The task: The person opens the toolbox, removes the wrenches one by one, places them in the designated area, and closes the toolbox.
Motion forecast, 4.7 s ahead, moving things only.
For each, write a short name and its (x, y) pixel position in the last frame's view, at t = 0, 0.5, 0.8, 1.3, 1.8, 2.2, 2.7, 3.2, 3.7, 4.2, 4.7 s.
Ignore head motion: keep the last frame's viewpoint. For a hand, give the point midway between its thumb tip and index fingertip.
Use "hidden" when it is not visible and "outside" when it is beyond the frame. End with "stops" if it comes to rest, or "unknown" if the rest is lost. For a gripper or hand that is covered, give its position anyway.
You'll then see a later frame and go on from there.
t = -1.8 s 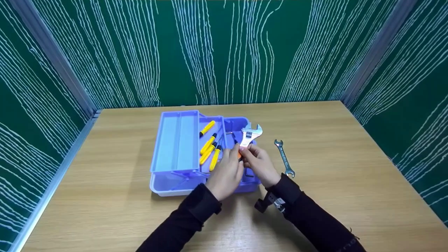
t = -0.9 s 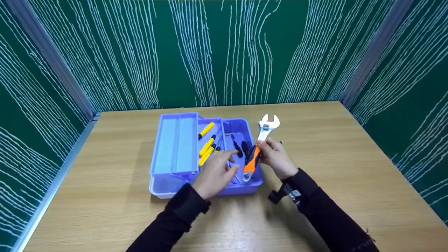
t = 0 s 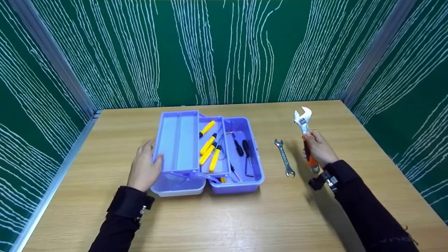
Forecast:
adjustable wrench with orange handle: (307, 140) (317, 144) (318, 149) (316, 152) (316, 153) (315, 155) stops
left hand: (167, 144) (166, 149) (165, 149) (165, 149) (166, 148) (166, 149) (166, 149) (166, 149) (166, 149) (161, 148) (169, 168)
right hand: (313, 134) (322, 141) (323, 146) (323, 149) (324, 155) (322, 159) (319, 147) (282, 132) (262, 144) stops

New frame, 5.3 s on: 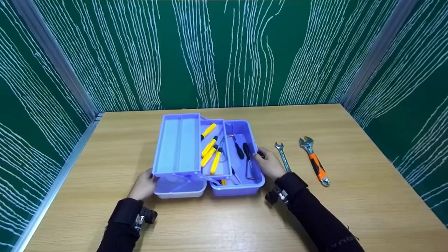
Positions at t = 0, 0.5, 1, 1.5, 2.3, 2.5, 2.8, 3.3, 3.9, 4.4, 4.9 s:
purple toolbox with white lid: (207, 155) (208, 153) (210, 151) (213, 149) (227, 146) (228, 147) (230, 147) (234, 149) stops
left hand: (168, 170) (165, 160) (166, 149) (178, 138) (227, 139) (239, 141) (256, 148) (269, 158) (272, 162) stops

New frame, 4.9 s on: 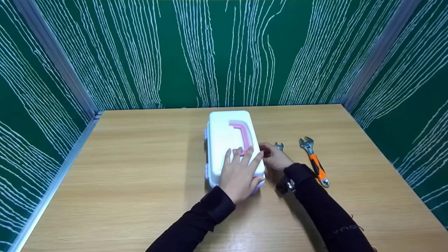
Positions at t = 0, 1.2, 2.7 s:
right hand: (267, 150) (270, 139) (266, 143)

